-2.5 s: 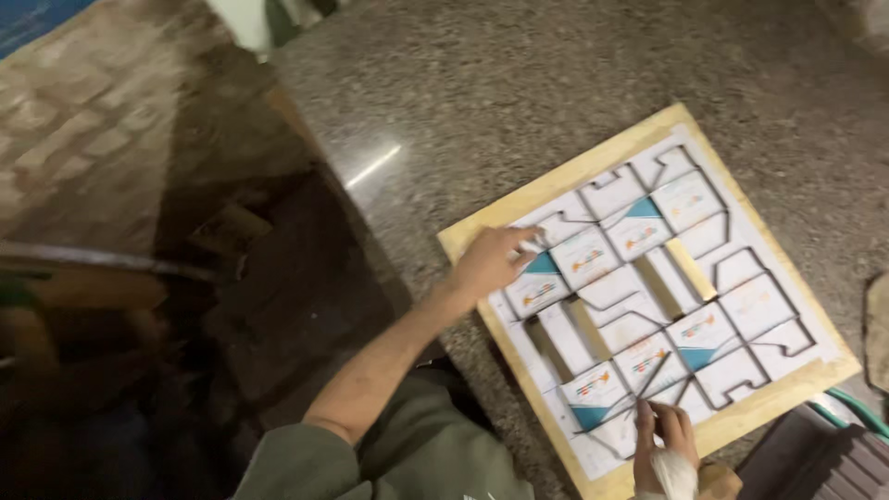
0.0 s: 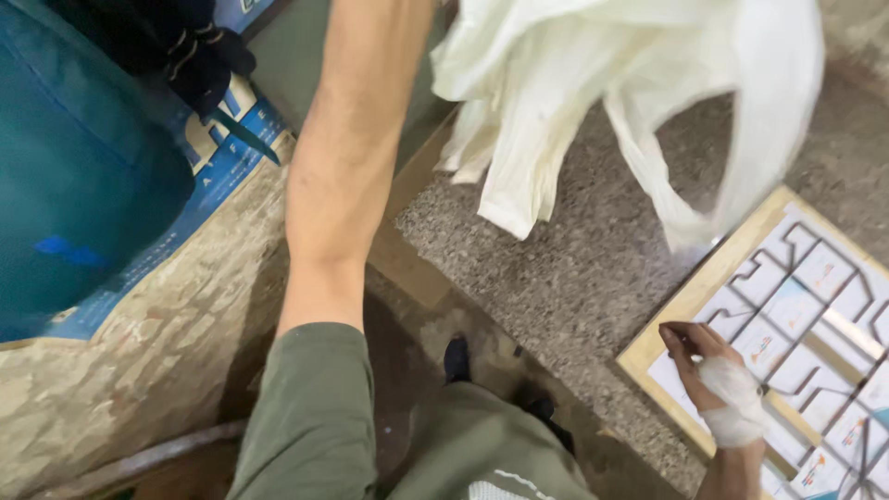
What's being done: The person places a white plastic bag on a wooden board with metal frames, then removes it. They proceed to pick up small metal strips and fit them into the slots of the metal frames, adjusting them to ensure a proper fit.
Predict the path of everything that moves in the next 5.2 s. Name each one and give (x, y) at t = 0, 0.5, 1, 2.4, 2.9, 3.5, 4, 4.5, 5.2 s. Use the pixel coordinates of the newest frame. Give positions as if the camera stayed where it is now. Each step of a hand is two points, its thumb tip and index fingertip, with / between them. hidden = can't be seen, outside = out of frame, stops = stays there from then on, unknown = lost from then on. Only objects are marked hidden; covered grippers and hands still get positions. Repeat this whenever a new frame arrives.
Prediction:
bunch of white plastic bags: (611, 76) (829, 344) outside (767, 354) (799, 404) (845, 444) (782, 429) (747, 414) (845, 453)
left hand: outside (781, 260)/(818, 203) outside (740, 323)/(742, 294) (770, 382)/(759, 343) (738, 375)/(723, 368) (713, 359)/(691, 315) (724, 378)/(702, 351) (788, 387)/(765, 355)
right hand: (666, 340)/(668, 332) outside outside (792, 406)/(823, 421) (808, 477)/(877, 494) outside (840, 459)/(856, 466) (775, 426)/(789, 431) outside

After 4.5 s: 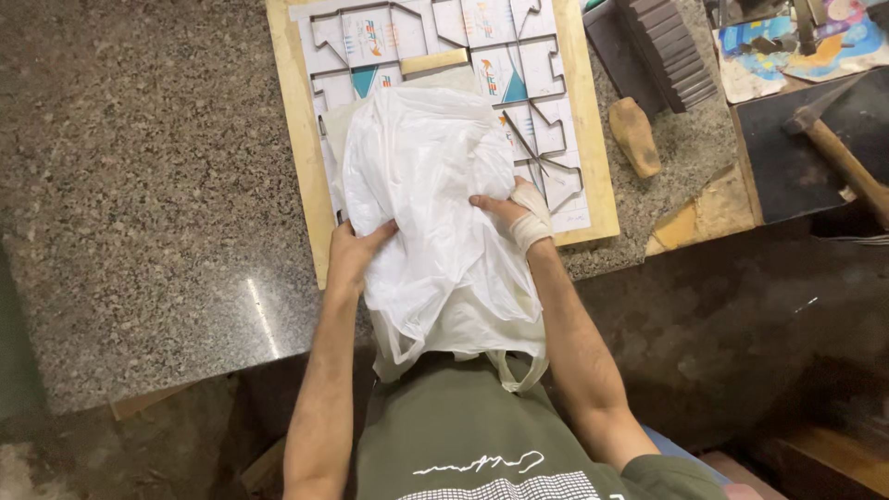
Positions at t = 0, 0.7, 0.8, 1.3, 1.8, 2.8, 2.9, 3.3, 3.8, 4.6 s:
bunch of white plastic bags: (438, 229) (459, 217) (459, 197) (442, 324) (441, 258) (464, 268) (470, 269) (471, 366) (455, 399) (685, 366)
left hand: (396, 226)/(380, 214) (394, 208)/(388, 182) (373, 185)/(337, 141) (339, 398)/(362, 336) (343, 245)/(345, 207) (374, 238)/(380, 205) (372, 224)/(377, 196) (362, 325)/(388, 315) (382, 353)/(388, 337) (612, 321)/(624, 289)
right hand: (472, 204)/(494, 184) (530, 179)/(539, 125) (538, 157)/(570, 86) (548, 386)/(534, 339) (570, 263)/(551, 228) (565, 258)/(565, 228) (561, 268)/(562, 241) (533, 335)/(522, 331) (532, 397)/(525, 353) (780, 400)/(768, 364)

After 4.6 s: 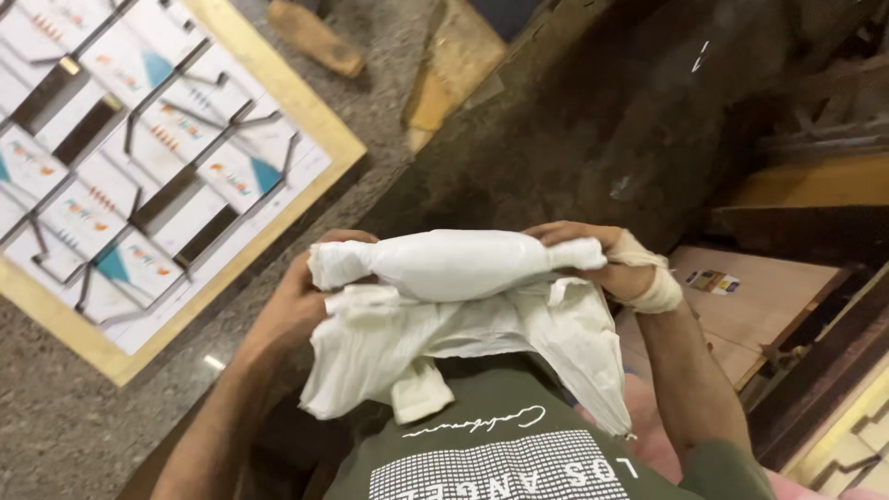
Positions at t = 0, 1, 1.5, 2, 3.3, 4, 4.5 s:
bunch of white plastic bags: (458, 299) (632, 36) outside outside hidden hidden hidden
left hand: (367, 300)/(371, 254) outside outside outside outside (269, 92)/(258, 87) (178, 64)/(161, 51)
right hand: (561, 277)/(542, 246) (697, 92)/(705, 77) (798, 37)/(788, 38) outside outside (454, 15)/(452, 6) (400, 10)/outside

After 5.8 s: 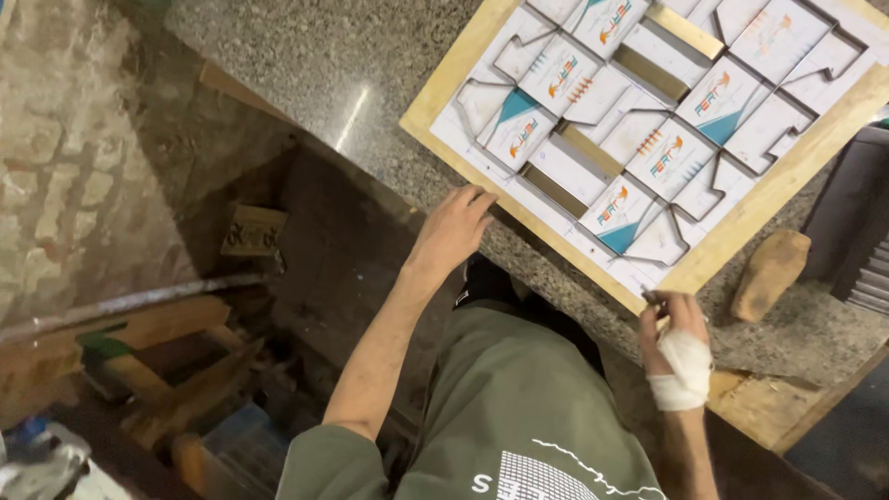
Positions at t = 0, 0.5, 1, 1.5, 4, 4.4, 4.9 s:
wooden die board with metal frames: (639, 97) (639, 97) (632, 110) (619, 138) hidden (681, 197) (637, 182)
thin dark metal scribing tool: (656, 301) (621, 316) (609, 288) (600, 306) hidden hidden hidden
left hand: (488, 222)/(492, 198) (495, 195)/(510, 165) (486, 204)/(500, 170) (492, 214)/(496, 194) (470, 246)/(466, 232) (469, 229)/(466, 216) (502, 218)/(495, 181)
right hand: (646, 308)/(655, 291) (589, 315)/(628, 293) (574, 290)/(610, 257) (561, 302)/(597, 276) unknown

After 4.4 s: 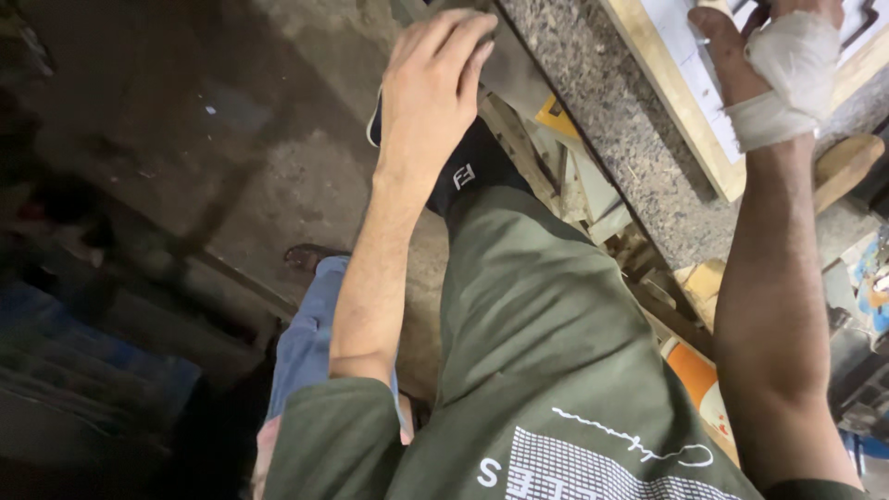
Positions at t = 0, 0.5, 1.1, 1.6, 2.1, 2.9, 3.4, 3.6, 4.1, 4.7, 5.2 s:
wooden die board with metal frames: (750, 42) (729, 4) outside (694, 45) stops
flat brassy metal strip: (845, 25) (845, 25) (845, 25) (804, 85) (770, 176) (699, 169) (601, 118) (593, 111) (608, 95) (607, 90) (614, 85)
thin dark metal scribing tool: hidden hidden (670, 179) (675, 204) (673, 225) (669, 225) (674, 173) (659, 166) (617, 162) (588, 145) (580, 145)
left hand: (484, 46)/(487, 17) (554, 33)/outside (536, 71)/outside (605, 81)/(605, 74) (608, 185)/(606, 160) (600, 209)/(601, 183) (524, 154)/(516, 129) (524, 147)/(512, 125) (525, 140)/(518, 130) (523, 146)/(513, 135) (522, 142)/(513, 137)
right hand: (712, 41)/(741, 15) (643, 141)/(727, 90) (613, 182)/(679, 146) (650, 188)/(664, 172) (640, 223)/(631, 206) (634, 230)/(627, 209) (634, 186)/(669, 152) (609, 182)/(656, 147) (623, 175)/(622, 141) (598, 173)/(594, 134) (592, 171)/(589, 130)

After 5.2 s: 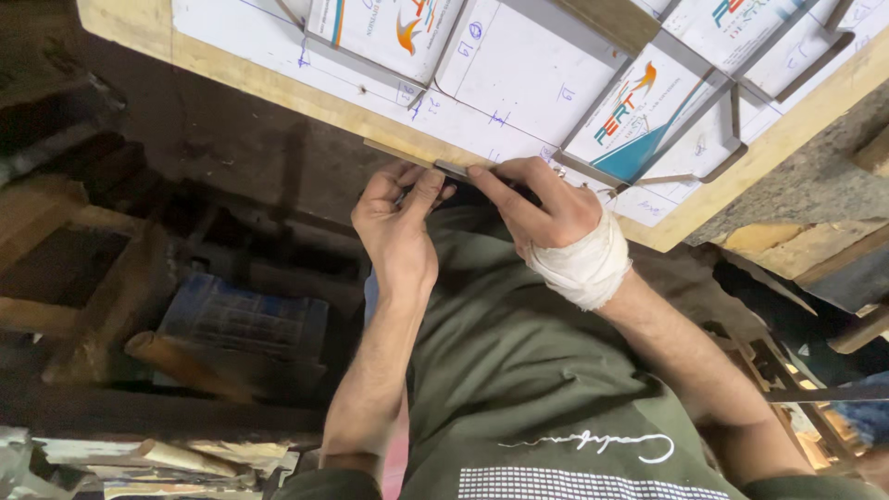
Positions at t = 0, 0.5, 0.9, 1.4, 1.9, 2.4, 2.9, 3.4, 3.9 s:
flat brassy metal strip: (421, 161) (420, 163) (419, 166) (416, 164) (410, 168) (480, 256) (509, 189) (485, 112) (476, 83)
thin dark metal scribing tool: (479, 179) (482, 184) (495, 192) (489, 188) (617, 172) (589, 223) (613, 175) (614, 181) (522, 179)
left hand: (433, 171)/(425, 163) (432, 175)/(423, 161) (426, 172)/(420, 161) (423, 172)/(415, 159) (409, 179)/(416, 172) (474, 275)/(465, 234) (485, 220)/(505, 189) (440, 129)/(477, 98) (442, 116)/(483, 78)
right hand: (513, 199)/(477, 164) (519, 203)/(477, 172) (528, 208)/(484, 171) (519, 203)/(479, 171) (627, 192)/(620, 173) (555, 244)/(556, 208) (558, 191)/(564, 177) (608, 202)/(607, 160) (513, 191)/(539, 147)

